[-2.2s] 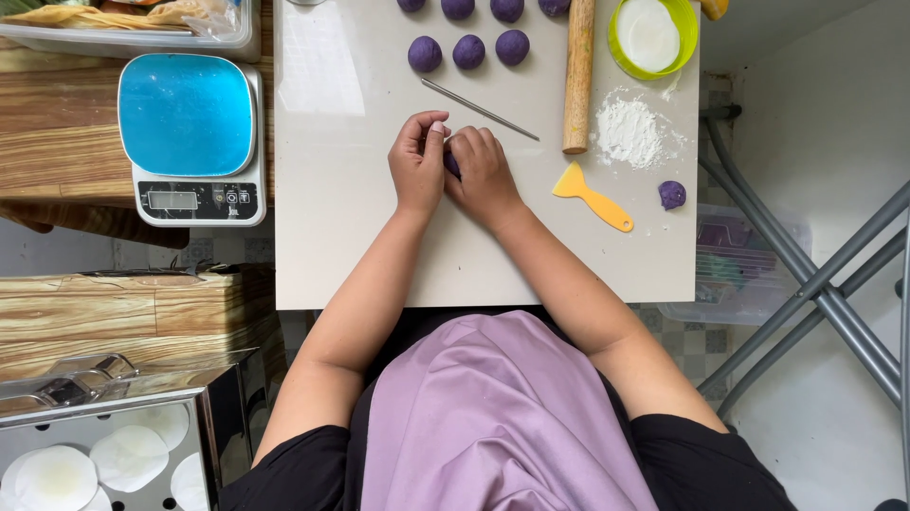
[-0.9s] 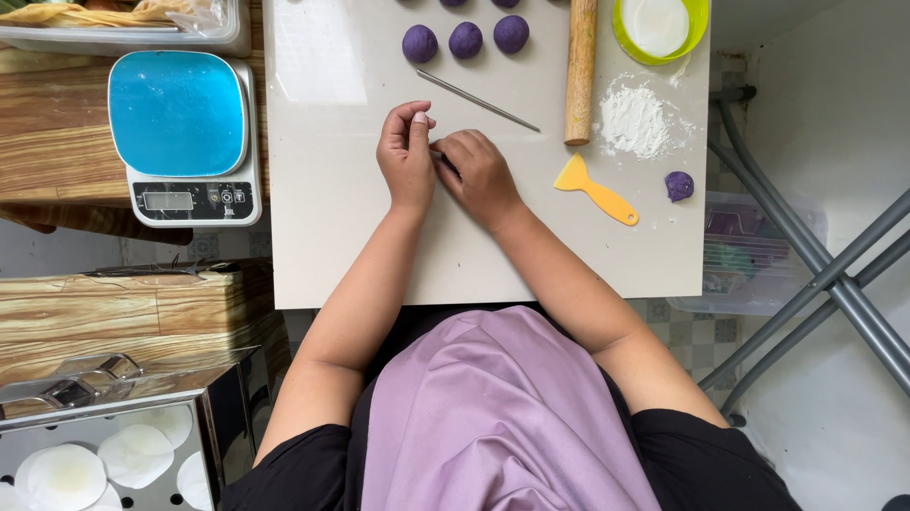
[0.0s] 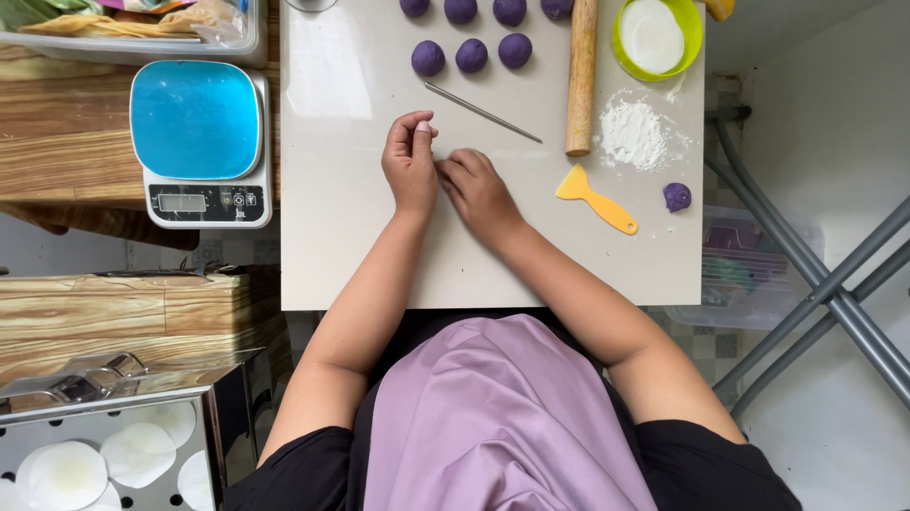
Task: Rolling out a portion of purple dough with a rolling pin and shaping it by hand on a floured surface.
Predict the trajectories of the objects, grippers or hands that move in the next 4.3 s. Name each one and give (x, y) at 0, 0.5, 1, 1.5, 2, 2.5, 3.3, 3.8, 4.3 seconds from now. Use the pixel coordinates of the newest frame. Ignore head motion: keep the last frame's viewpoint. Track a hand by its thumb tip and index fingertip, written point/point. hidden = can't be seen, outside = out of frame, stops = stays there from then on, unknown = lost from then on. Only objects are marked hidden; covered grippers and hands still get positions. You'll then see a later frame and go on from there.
thin metal rod: (483, 114) (483, 114) (483, 114) (483, 114) (483, 114) (483, 114) (483, 114) (492, 85) (490, 85)
left hand: (420, 125)/(430, 116) (426, 126)/(436, 118) (423, 125)/(434, 117) (424, 127)/(435, 118) (428, 124)/(439, 116) (431, 125)/(441, 116) (440, 138)/(432, 101) (449, 134)/(431, 98) (462, 137)/(453, 113)
right hand: (440, 179)/(439, 167) (436, 138)/(440, 128) (460, 166)/(469, 143) (444, 177)/(441, 166) (444, 152)/(444, 137) (460, 186)/(464, 157) (501, 146)/(497, 122) stops

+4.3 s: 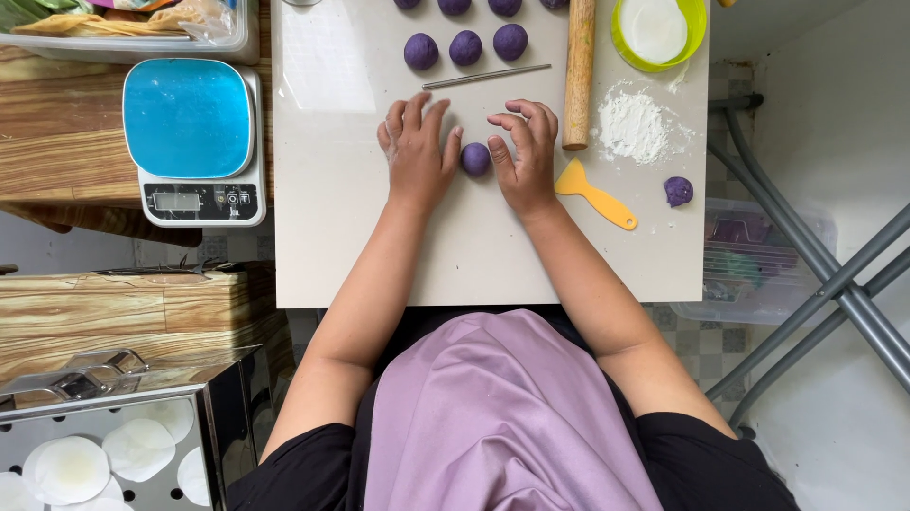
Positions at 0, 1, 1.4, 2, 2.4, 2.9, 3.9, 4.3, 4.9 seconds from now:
purple dough portion: (475, 159) (479, 161) (477, 162) (468, 163) (468, 163) (474, 138) (472, 144) stops
wooden rolling pin: (579, 68) (579, 64) (581, 60) (488, 117) (477, 158) (482, 141) (478, 144) (470, 138) (480, 161)
left hand: (456, 131)/(446, 106) (493, 181)/(492, 136) (487, 176)/(489, 139) (470, 149)/(459, 113) (446, 108)/(438, 80) (447, 103)/(427, 59) (463, 117)/(412, 60) (457, 97)/(398, 38) (464, 149)/(421, 94)
right hand: (494, 138)/(490, 119) (549, 110)/(565, 76) (576, 104)/(593, 52) (508, 169)/(523, 128) (499, 178)/(493, 144) (496, 132)/(503, 85) (487, 126)/(504, 70) (484, 113)/(506, 47) (489, 160)/(508, 107)

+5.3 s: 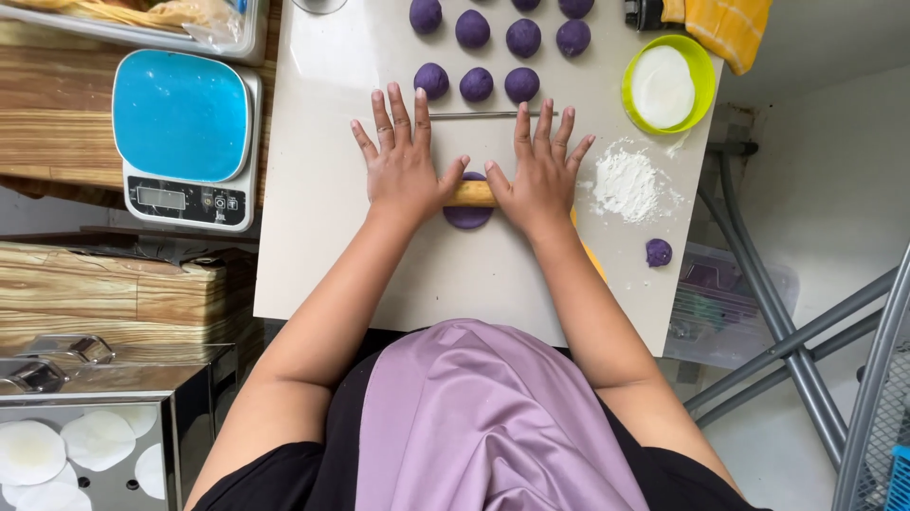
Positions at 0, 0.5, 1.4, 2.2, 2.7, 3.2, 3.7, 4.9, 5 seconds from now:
wooden rolling pin: (476, 193) (473, 188) (474, 192) (475, 189) (479, 210) (478, 207) (477, 174) (478, 197) (479, 188)
left hand: (468, 159)/(419, 91) (468, 146)/(413, 82) (477, 155)/(425, 88) (478, 155)/(418, 90) (467, 199)/(425, 144) (466, 193)/(427, 139) (471, 133)/(423, 66) (472, 180)/(435, 122) (472, 159)/(436, 97)
right hand: (489, 165)/(525, 104) (488, 157)/(520, 102) (493, 161)/(524, 110) (492, 164)/(520, 115) (486, 212)/(512, 169) (485, 205)/(515, 162) (494, 143)/(525, 89) (490, 191)/(518, 146) (491, 168)/(518, 123)

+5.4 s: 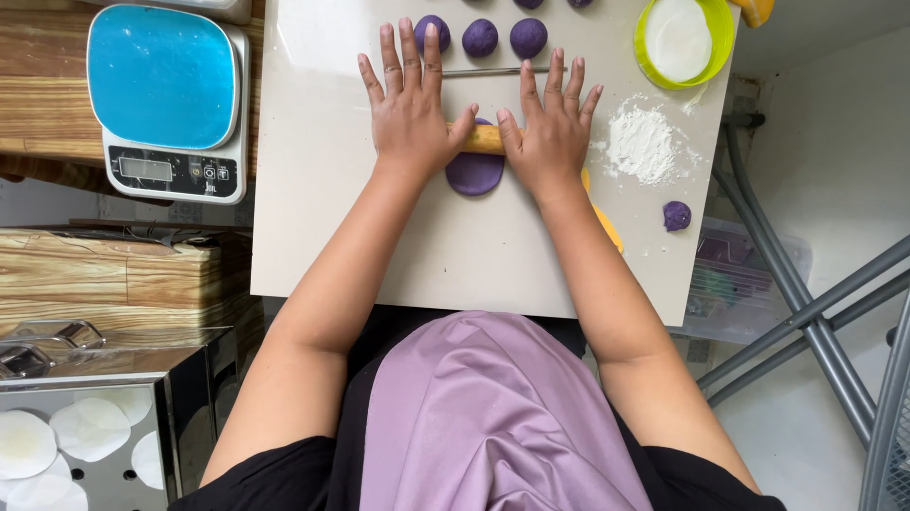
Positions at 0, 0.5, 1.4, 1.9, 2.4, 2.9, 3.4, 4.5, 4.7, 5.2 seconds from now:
purple dough portion: (475, 159) (475, 154) (473, 157) (472, 155) (474, 164) (473, 162) (473, 161) (478, 164) (479, 170) (480, 194)
wooden rolling pin: (485, 139) (484, 175) (481, 183) (480, 181) (487, 154) (482, 184) (487, 181) (624, 138) (626, 135) (628, 131)
left hand: (477, 106)/(429, 28) (473, 187)/(426, 123) (467, 206)/(425, 144) (474, 211)/(426, 140) (481, 142)/(427, 78) (470, 208)/(429, 143) (462, 199)/(422, 136) (479, 137)/(477, 133) (482, 148)/(479, 143) (478, 184)/(479, 179)
right hand: (501, 112)/(525, 62) (494, 191)/(522, 144) (476, 220)/(509, 168) (476, 225)/(511, 170) (484, 157)/(518, 105) (491, 207)/(509, 164) (497, 195)/(515, 169) (592, 206)/(590, 176) (594, 200)/(599, 172) (594, 197)/(598, 170)

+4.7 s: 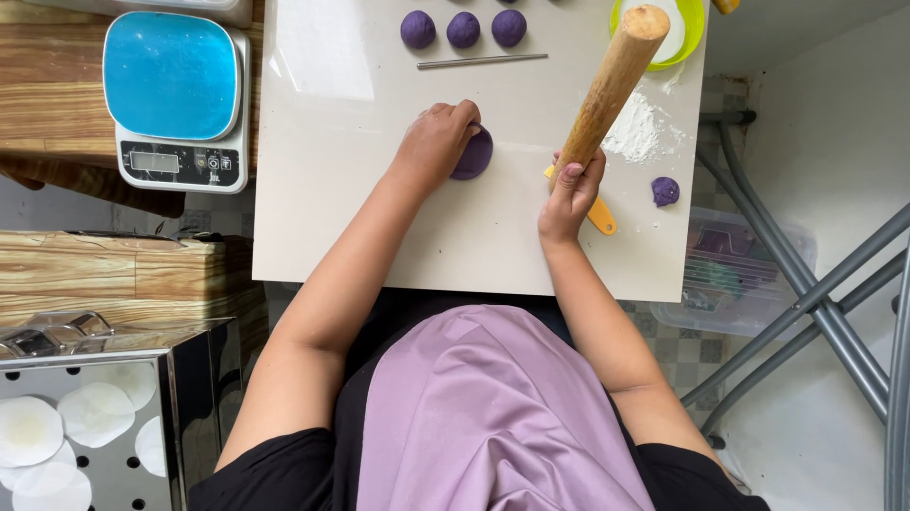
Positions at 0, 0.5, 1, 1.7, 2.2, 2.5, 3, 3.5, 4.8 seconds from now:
wooden rolling pin: (604, 99) (606, 95) (599, 94) (593, 92) (595, 94) (593, 94) (587, 92) (570, 94) (470, 149)
left hand: (472, 129)/(469, 124) (466, 150)/(466, 145) (456, 189)/(432, 142) (451, 158)/(446, 147) (457, 161)/(434, 113) (470, 179)/(443, 132) (484, 195)/(445, 136) (495, 207)/(463, 144) (433, 98)/(413, 58)
right hand: (579, 163)/(582, 139) (579, 162)/(582, 137) (573, 160)/(577, 137) (571, 159)/(572, 138) (572, 159)/(573, 137) (571, 159)/(573, 137) (567, 158)/(570, 136) (559, 161)/(562, 137) (492, 156)/(519, 122)

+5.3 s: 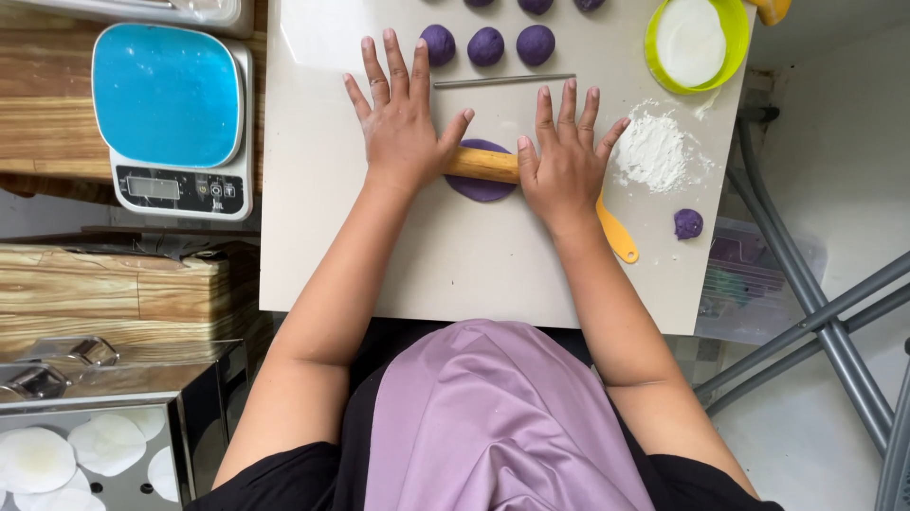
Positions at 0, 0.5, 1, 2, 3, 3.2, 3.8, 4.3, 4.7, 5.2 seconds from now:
wooden rolling pin: (485, 166) (485, 146) (488, 155) (487, 188) (488, 167) (489, 182) (491, 190) (489, 157) stops
left hand: (471, 109)/(419, 41) (473, 75)/(417, 9) (472, 93)/(405, 22) (465, 164)/(403, 104) (471, 141)/(412, 84) (468, 172)/(416, 117) (470, 177)/(418, 116) (484, 109)/(420, 37) (487, 86)/(408, 23) (486, 100)/(399, 37)
right hand: (523, 139)/(542, 90) (523, 115)/(554, 58) (522, 131)/(549, 78) (516, 189)/(539, 143) (516, 155)/(537, 114) (514, 181)/(533, 146) (511, 194)/(539, 153) (521, 132)/(544, 85) (518, 114)/(555, 59) (517, 124)/(551, 74)

